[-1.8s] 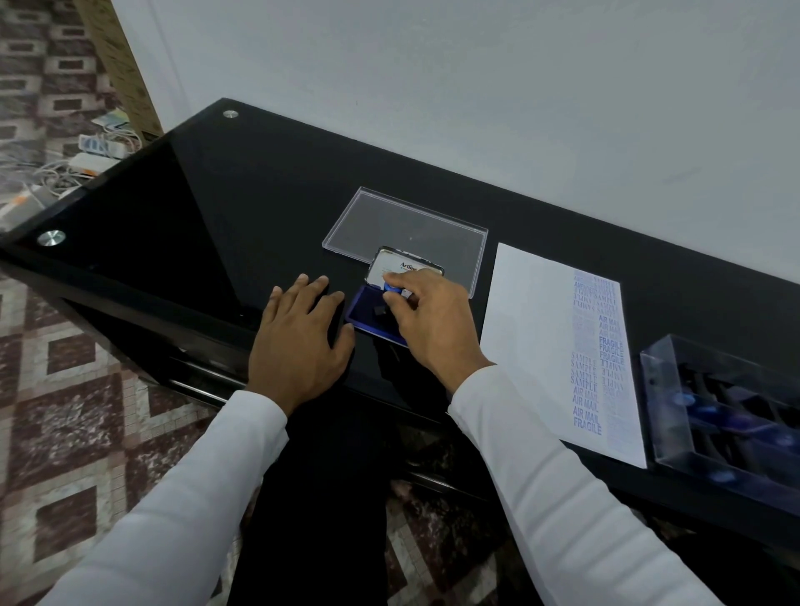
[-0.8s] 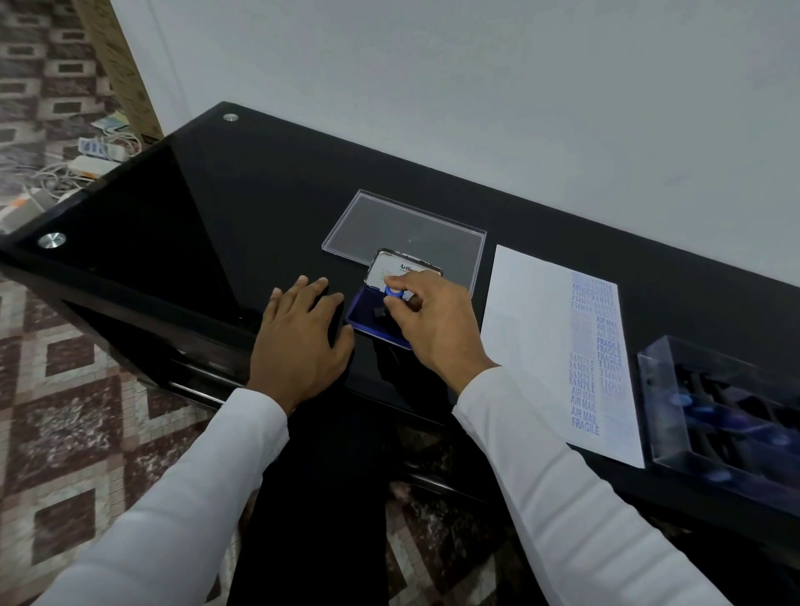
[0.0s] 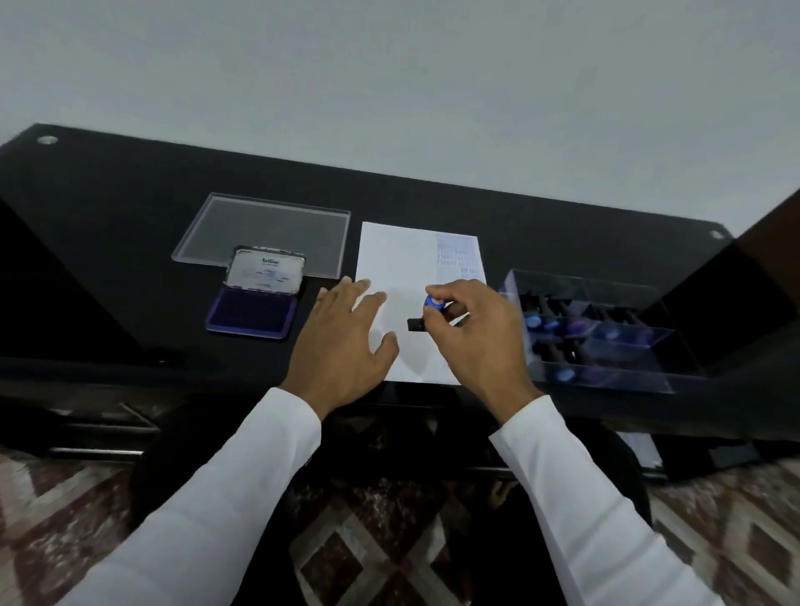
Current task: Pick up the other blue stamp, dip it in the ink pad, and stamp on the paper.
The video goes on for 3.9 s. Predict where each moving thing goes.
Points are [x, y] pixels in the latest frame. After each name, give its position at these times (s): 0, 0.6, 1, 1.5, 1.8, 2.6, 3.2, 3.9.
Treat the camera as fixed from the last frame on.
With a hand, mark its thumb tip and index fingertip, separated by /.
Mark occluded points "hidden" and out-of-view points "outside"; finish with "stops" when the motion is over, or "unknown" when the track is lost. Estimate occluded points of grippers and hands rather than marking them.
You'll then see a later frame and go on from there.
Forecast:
blue-topped rubber stamp: [429, 314] [477, 354] [474, 362] stops
left hand: [393, 330]/[381, 292] [431, 353]/[422, 320] stops
right hand: [433, 306]/[429, 291] [480, 346]/[476, 333] [475, 355]/[473, 342] [469, 356]/[468, 345] [469, 358]/[469, 349] [469, 363]/[475, 361] [468, 362]/[470, 355] [467, 359]/[468, 341]

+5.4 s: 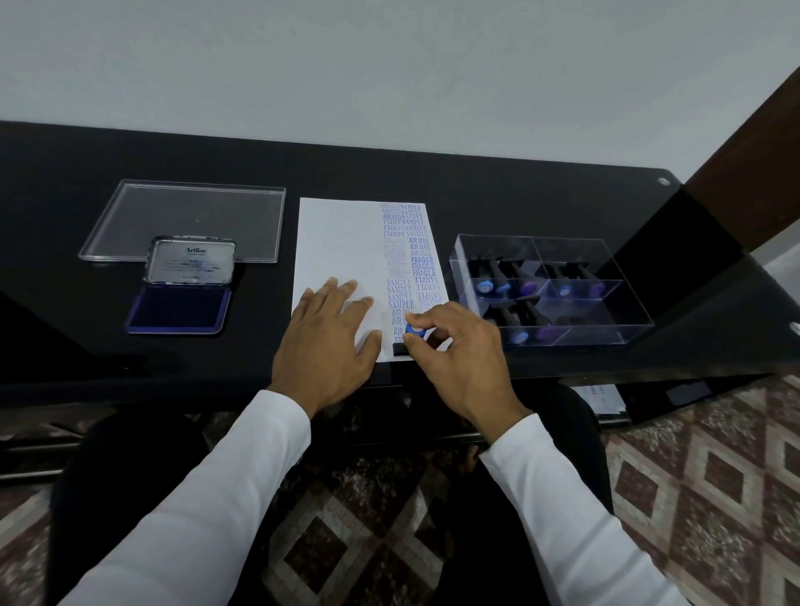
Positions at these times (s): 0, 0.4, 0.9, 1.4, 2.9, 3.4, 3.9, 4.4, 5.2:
blue-topped rubber stamp: [412, 337] [412, 337] [450, 309] [460, 303] [427, 299] [265, 286] [161, 281] [151, 293] [153, 289]
left hand: [375, 330]/[366, 300] [375, 330]/[366, 300] [373, 331]/[365, 301] [374, 330]/[366, 301] [355, 321]/[346, 288] [198, 328]/[183, 296] [118, 335]/[91, 302] [128, 336]/[105, 305] [127, 336]/[104, 305]
right hand: [411, 333]/[410, 323] [409, 331]/[409, 318] [473, 298]/[472, 287] [487, 296]/[487, 287] [452, 290]/[452, 280] [282, 272]/[276, 257] [160, 274]/[157, 256] [146, 285]/[144, 268] [140, 278]/[142, 261]

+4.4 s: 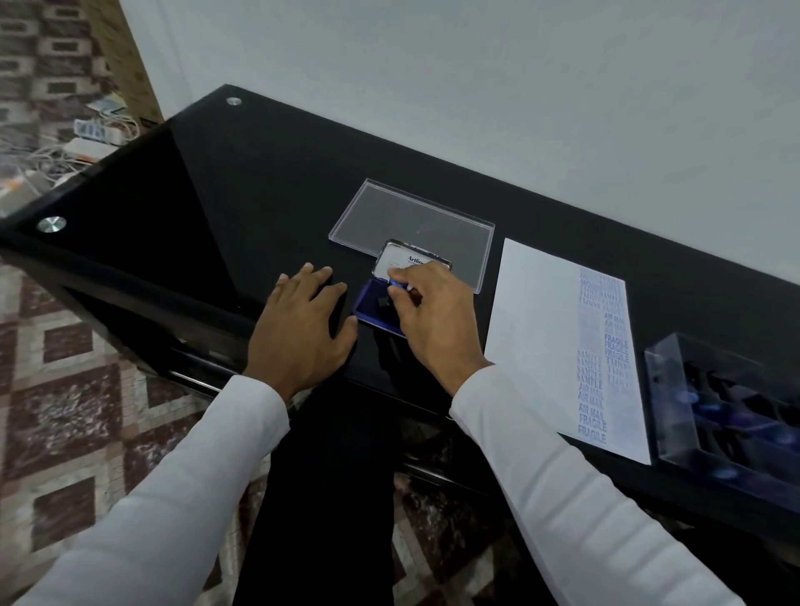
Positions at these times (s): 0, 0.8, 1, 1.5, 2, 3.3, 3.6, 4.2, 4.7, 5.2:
blue-topped rubber stamp: [394, 292] [395, 290] [397, 292] [395, 289] [398, 292] [398, 293] [397, 289] [397, 293] [395, 291] [442, 304]
left hand: [352, 318]/[340, 284] [352, 317]/[339, 284] [353, 317]/[340, 281] [351, 317]/[340, 283] [353, 316]/[340, 280] [352, 317]/[339, 284] [352, 317]/[339, 283] [352, 316]/[340, 281] [352, 317]/[341, 281] [381, 311]/[369, 273]
right hand: [395, 285]/[396, 269] [393, 278]/[395, 263] [395, 287]/[396, 275] [394, 278]/[396, 260] [394, 287]/[396, 278] [393, 289]/[394, 272] [395, 281]/[396, 263] [395, 288]/[395, 271] [395, 285]/[397, 263] [446, 300]/[447, 279]

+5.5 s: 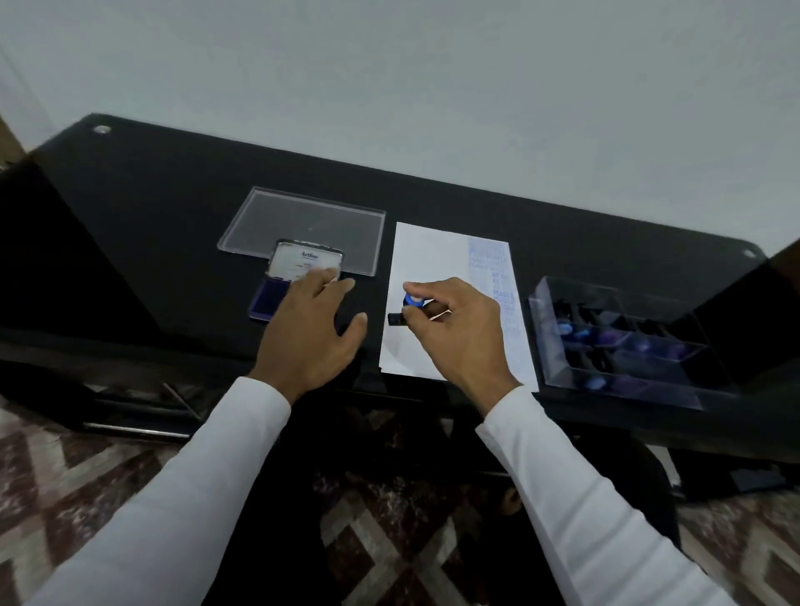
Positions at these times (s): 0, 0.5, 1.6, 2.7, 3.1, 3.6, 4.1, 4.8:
blue-topped rubber stamp: [408, 310] [479, 342] [468, 360] stops
left hand: [362, 315]/[348, 281] [429, 338]/[423, 303] [431, 346]/[427, 314] stops
right hand: [410, 305]/[409, 284] [480, 338]/[477, 317] [469, 356]/[468, 334] [470, 355]/[468, 337] stops

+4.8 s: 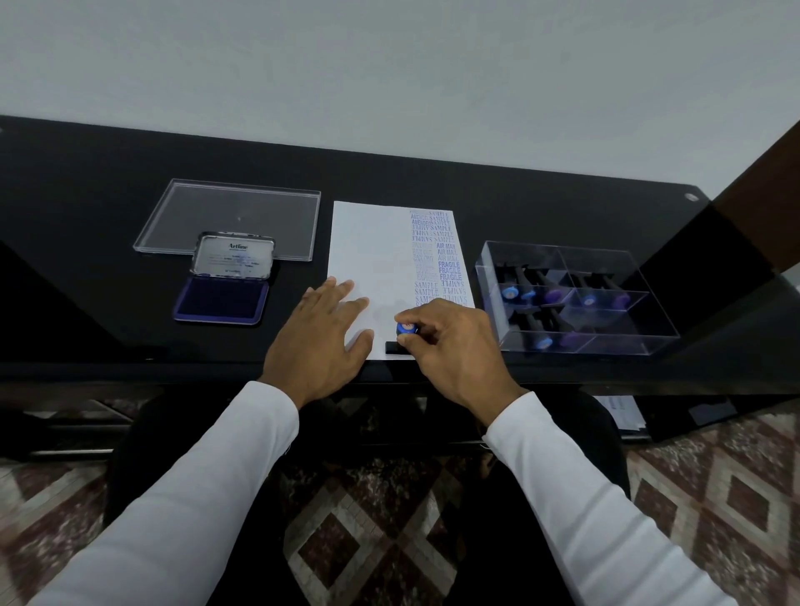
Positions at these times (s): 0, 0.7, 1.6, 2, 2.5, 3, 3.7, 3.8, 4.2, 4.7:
blue-topped rubber stamp: [404, 337] [404, 337] [404, 336] [403, 336] [404, 337] [423, 320] [439, 322] [440, 322] [466, 310] [560, 300]
left hand: [369, 327]/[365, 294] [370, 327]/[366, 294] [370, 327]/[366, 294] [369, 326]/[365, 294] [369, 327]/[365, 295] [367, 329]/[364, 298] [367, 329]/[363, 297] [368, 328]/[364, 298] [397, 321]/[390, 289] [476, 313]/[469, 280]
right hand: [404, 333]/[400, 316] [405, 333]/[399, 315] [405, 331]/[399, 314] [406, 333]/[398, 315] [405, 331]/[397, 313] [435, 311]/[433, 296] [458, 313]/[458, 303] [459, 313]/[460, 302] [488, 300]/[490, 290] [578, 296]/[583, 277]

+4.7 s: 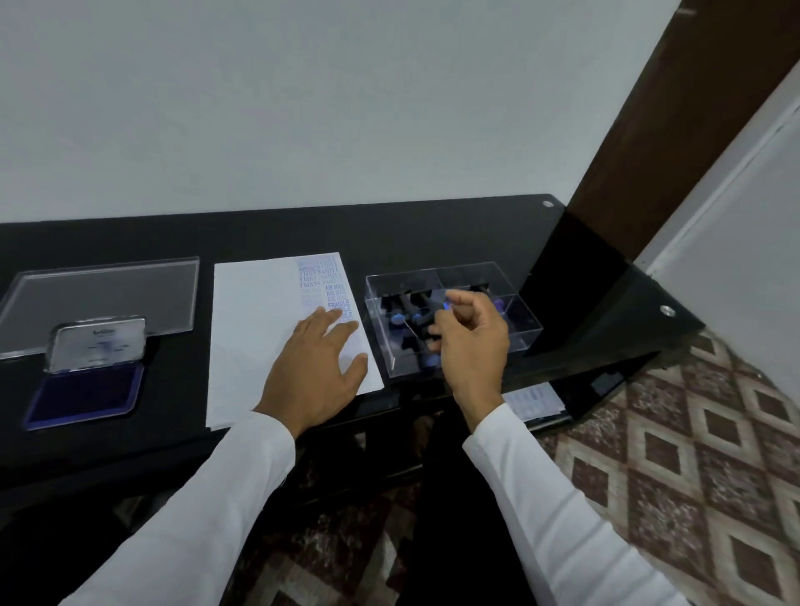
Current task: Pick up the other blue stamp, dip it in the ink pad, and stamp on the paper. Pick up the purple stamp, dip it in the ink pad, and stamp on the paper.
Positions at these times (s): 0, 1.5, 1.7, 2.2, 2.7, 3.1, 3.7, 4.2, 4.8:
blue-topped rubber stamp: [432, 320] [416, 347] [426, 353] stops
purple-topped rubber stamp: [494, 301] [494, 301] [494, 301] [494, 301] hidden hidden hidden [473, 268] [479, 285]
left hand: [362, 348]/[353, 317] [375, 353]/[366, 330] [379, 330]/[370, 307] [436, 300]/[428, 277] [456, 296]/[449, 277] stops
right hand: [443, 314]/[442, 296] [433, 325]/[436, 331] [436, 324]/[438, 328] [490, 305]/[490, 299] [486, 281]/[494, 294] [481, 286]/[492, 294] [478, 288]/[486, 297] [474, 287]/[479, 264] [482, 277]/[482, 267]

